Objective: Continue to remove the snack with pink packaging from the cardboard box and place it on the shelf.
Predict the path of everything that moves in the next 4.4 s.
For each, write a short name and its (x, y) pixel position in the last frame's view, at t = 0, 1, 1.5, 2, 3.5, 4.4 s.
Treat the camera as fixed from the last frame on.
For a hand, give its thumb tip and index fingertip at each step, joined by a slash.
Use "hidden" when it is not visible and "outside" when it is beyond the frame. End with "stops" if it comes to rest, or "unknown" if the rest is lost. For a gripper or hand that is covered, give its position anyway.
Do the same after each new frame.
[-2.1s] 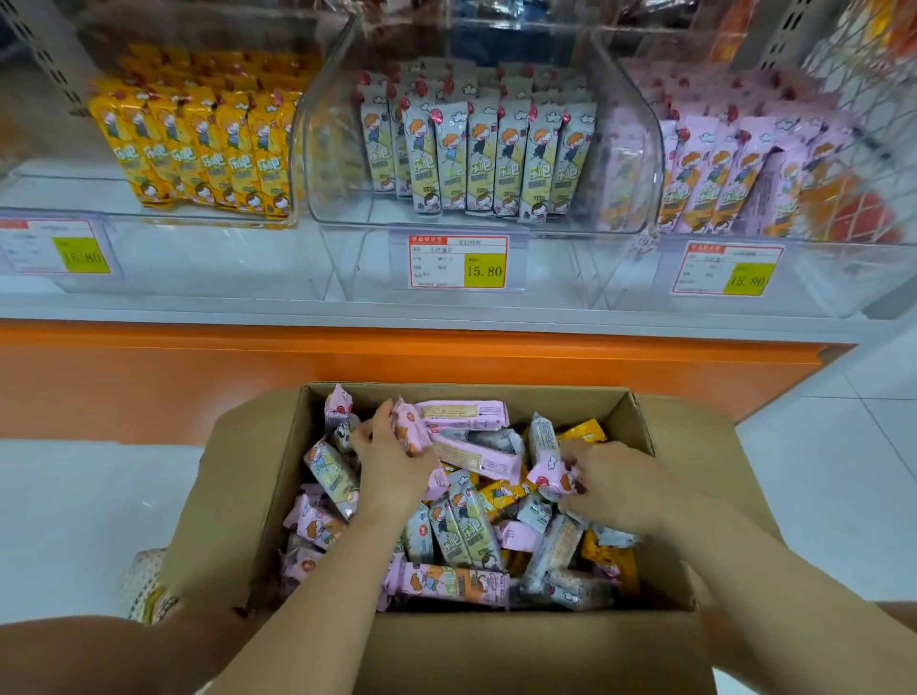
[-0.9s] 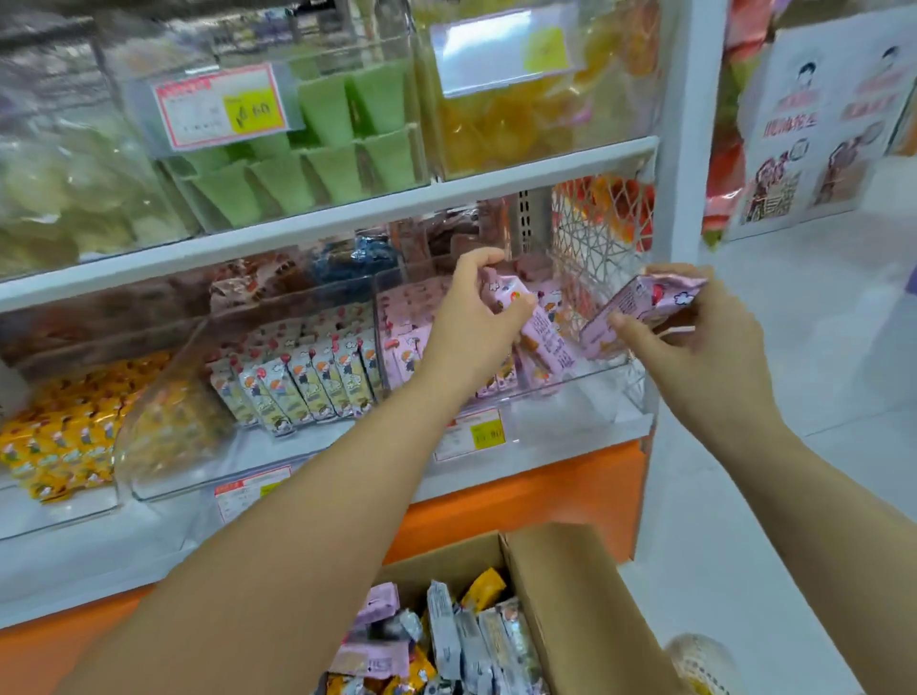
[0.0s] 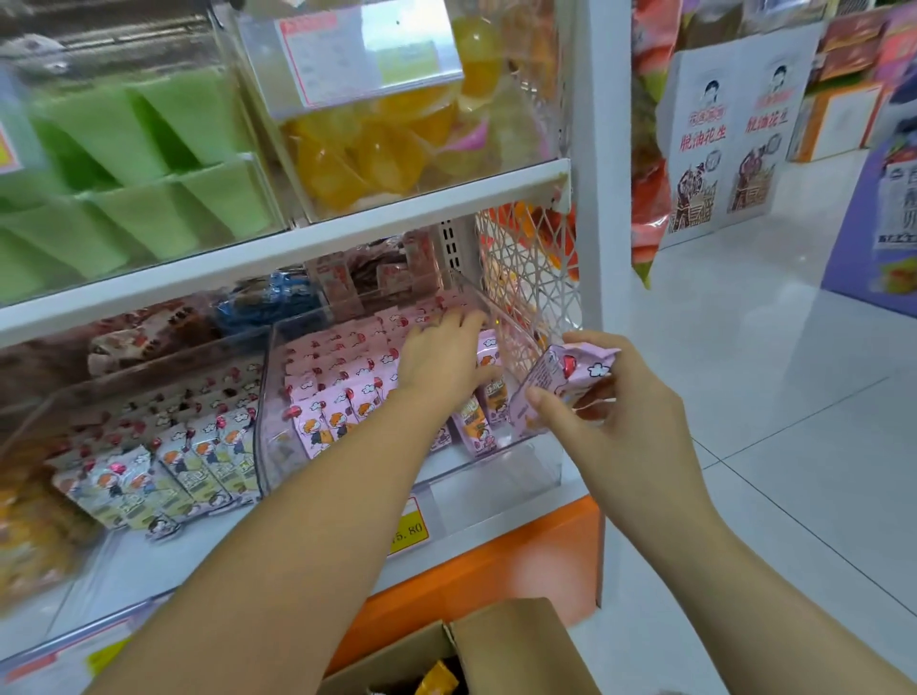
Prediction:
pink snack packet: (473, 408) (467, 418) (456, 419) (451, 405) (444, 395) (441, 393)
pink snack packet: (562, 381) (478, 363) (472, 371) (473, 377) (468, 378) (463, 385)
left hand: (501, 362)/(480, 314) (469, 393)/(442, 361) (459, 388)/(440, 357) (454, 383)/(440, 346) (440, 381)/(430, 346) (434, 383)/(409, 341)
right hand: (522, 389)/(551, 346) (462, 358)/(463, 305) (463, 357)/(454, 308) (457, 357)/(460, 318) (494, 405)/(449, 415) (495, 380)/(455, 349)

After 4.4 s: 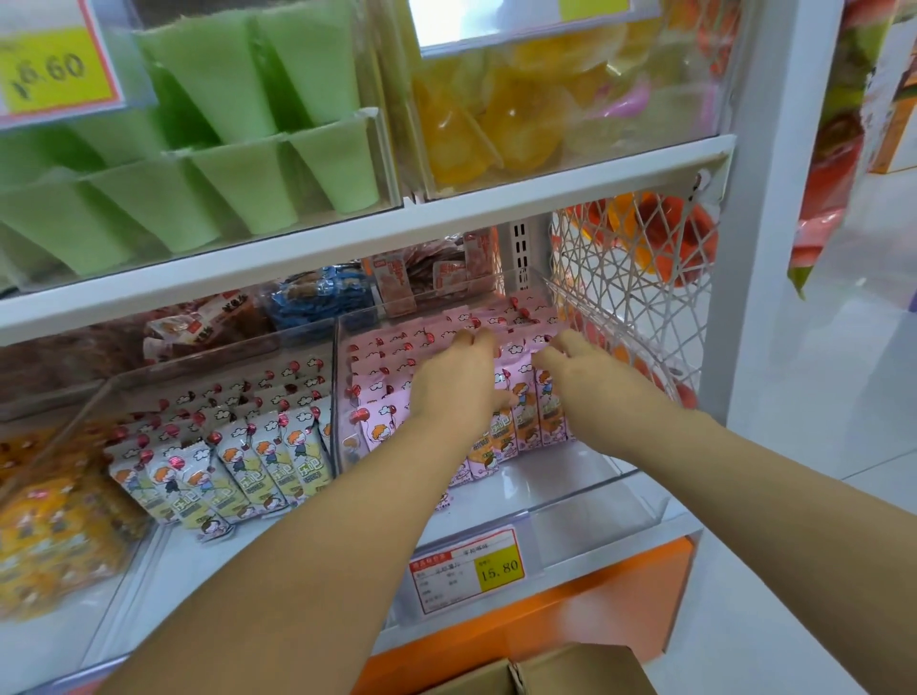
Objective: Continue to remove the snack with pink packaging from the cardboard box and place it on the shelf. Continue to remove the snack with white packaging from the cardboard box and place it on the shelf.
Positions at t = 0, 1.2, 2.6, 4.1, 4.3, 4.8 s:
left hand: (515, 393)/(488, 343) outside outside outside outside outside
right hand: (588, 394)/(540, 356) outside outside outside outside outside

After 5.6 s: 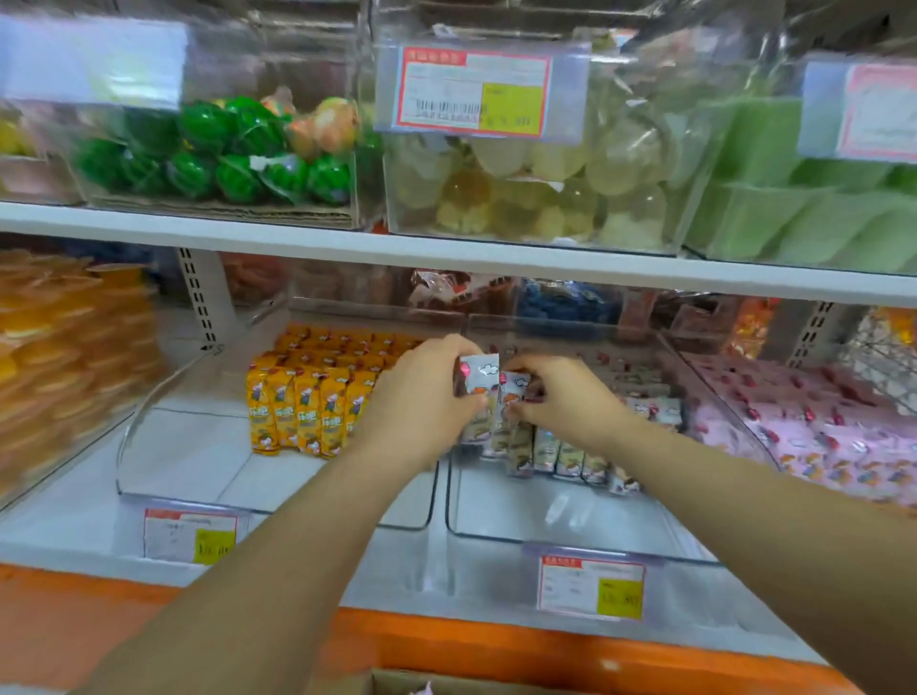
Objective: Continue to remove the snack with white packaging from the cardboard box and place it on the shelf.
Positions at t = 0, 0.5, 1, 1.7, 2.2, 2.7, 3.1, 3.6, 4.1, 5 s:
white snack packet: (479, 398) (472, 429) (517, 426) (517, 426) (517, 426) (517, 426) (517, 426) (517, 426) (517, 426) hidden
white snack packet: (506, 411) (497, 429) (528, 431) (562, 447) (562, 447) (562, 447) (562, 447) (562, 447) (562, 447) hidden
pair of white snack packets: outside outside outside outside outside outside outside outside outside (509, 437)
white snack packet: hidden hidden hidden hidden outside outside outside outside outside (556, 440)
left hand: (488, 392)/(485, 351) (466, 379)/(468, 353) (519, 393)/(508, 363) outside outside outside outside outside outside (526, 443)/(534, 380)
right hand: (503, 404)/(498, 356) (505, 414)/(497, 371) (538, 406)/(528, 369) outside outside outside outside outside outside (544, 455)/(555, 409)

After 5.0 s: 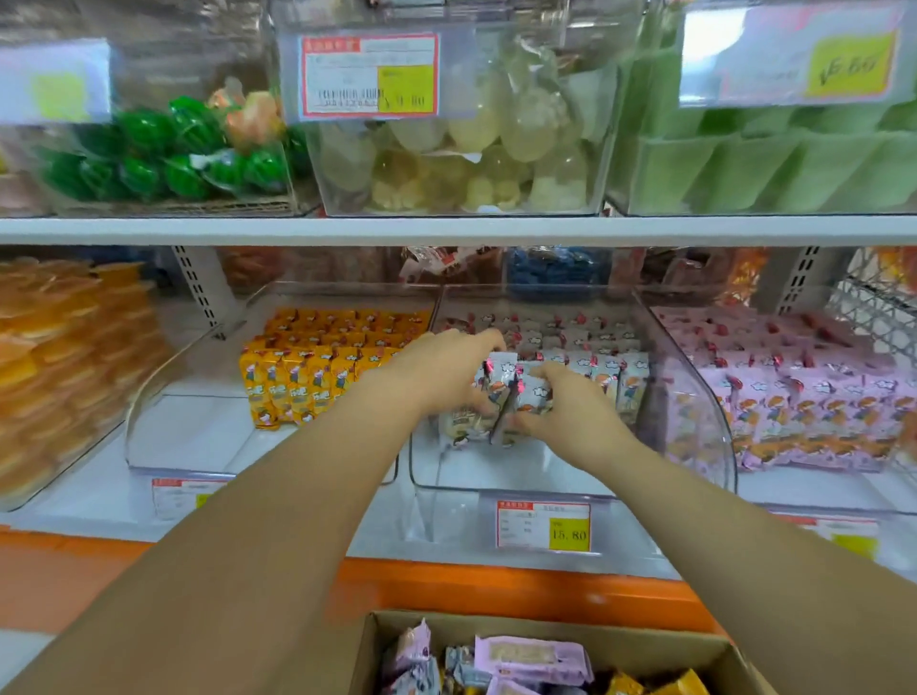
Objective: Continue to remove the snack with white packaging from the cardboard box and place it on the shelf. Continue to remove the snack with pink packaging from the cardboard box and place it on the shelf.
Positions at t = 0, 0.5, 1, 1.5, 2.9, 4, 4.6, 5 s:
pair of white snack packets: (480, 398) (467, 414) (481, 405) (470, 405) stops
white snack packet: (524, 398) (506, 406) (514, 406) stops
pink snack packet: outside outside outside outside outside (687, 624) (891, 529) outside
pink snack packet: outside outside outside outside outside (855, 631) (863, 478) outside
left hand: (493, 403)/(501, 343) (461, 382)/(484, 332) (494, 407)/(498, 378) (488, 659)/(497, 627) outside (628, 545)/(628, 519) (847, 464)/(819, 419) outside
right hand: (510, 412)/(523, 370) (504, 394)/(524, 371) (533, 405)/(545, 370) (592, 670)/(573, 644) outside outside outside outside

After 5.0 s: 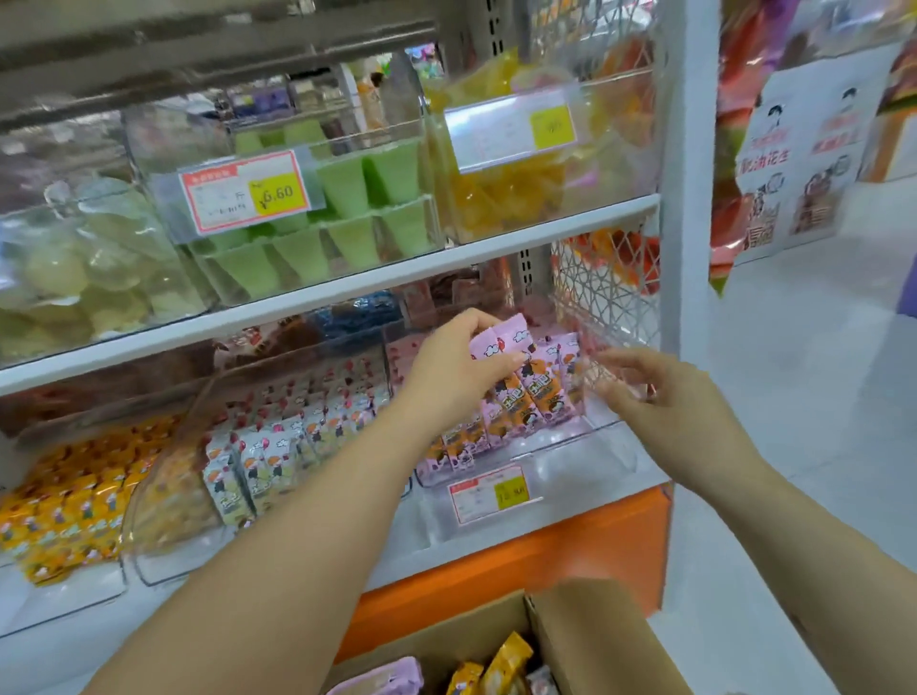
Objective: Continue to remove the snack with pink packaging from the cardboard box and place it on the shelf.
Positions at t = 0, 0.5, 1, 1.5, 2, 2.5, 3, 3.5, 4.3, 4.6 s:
pink snack packet: (507, 387) (559, 393) (564, 390) (557, 382) stops
pink snack packet: (536, 373) (578, 383) (584, 382) stops
pink snack packet: (377, 679) (377, 679) (377, 679) (377, 679) (377, 679) (377, 679) outside (437, 688) outside outside
left hand: (522, 350)/(506, 340) (574, 369)/(558, 340) (575, 378)/(567, 336) (507, 449)/(518, 437) outside/(336, 680) outside outside outside outside/(329, 667) outside/(358, 652)
right hand: (594, 375)/(587, 348) (608, 393)/(612, 355) (614, 399)/(618, 360) (537, 471)/(527, 461) outside/(446, 678) outside/(409, 642) outside/(397, 689) (452, 692)/(439, 665) outside/(397, 637) outside/(353, 663)

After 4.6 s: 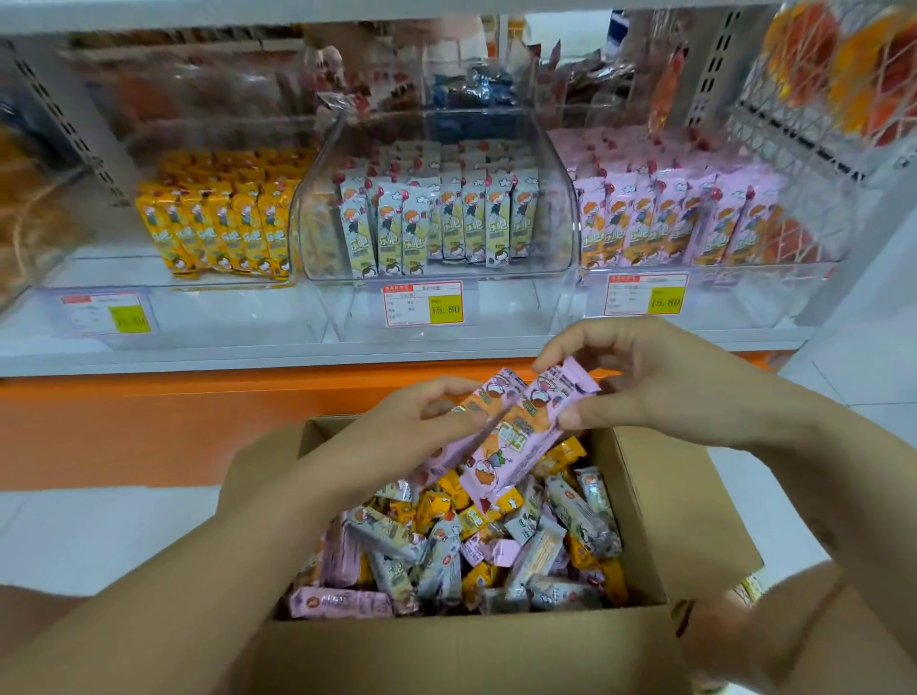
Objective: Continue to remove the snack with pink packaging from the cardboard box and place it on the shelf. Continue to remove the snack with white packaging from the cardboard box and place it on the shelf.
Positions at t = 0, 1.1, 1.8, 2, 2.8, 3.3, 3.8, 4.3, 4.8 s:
pink snack packet: (527, 431) (615, 262) (669, 231) (680, 233) (710, 290) stops
pink snack packet: (474, 418) (642, 208) (644, 238) (653, 239) (666, 231) (661, 217) stops
white snack packet: (385, 535) (385, 535) (385, 535) (385, 535) (385, 535) (385, 535) (389, 542) (393, 549) (412, 515)
white snack packet: (534, 559) (534, 559) (534, 559) (534, 559) (534, 559) (534, 559) (534, 559) (512, 583) (508, 522)
left hand: (492, 413)/(494, 386) (594, 212)/(597, 169) (679, 208)/(687, 168) (695, 207)/(706, 166) (684, 202)/(705, 162) (599, 294)/(620, 289) (434, 481)/(441, 468) (406, 553)/(403, 507) (419, 506)/(421, 465)
right hand: (553, 421)/(534, 374) (678, 295)/(737, 239) (759, 282)/(766, 238) (756, 280)/(764, 237) (754, 259)/(755, 226) (649, 327)/(639, 312) (540, 514)/(524, 502) (508, 553)/(527, 501) (524, 511)/(505, 490)

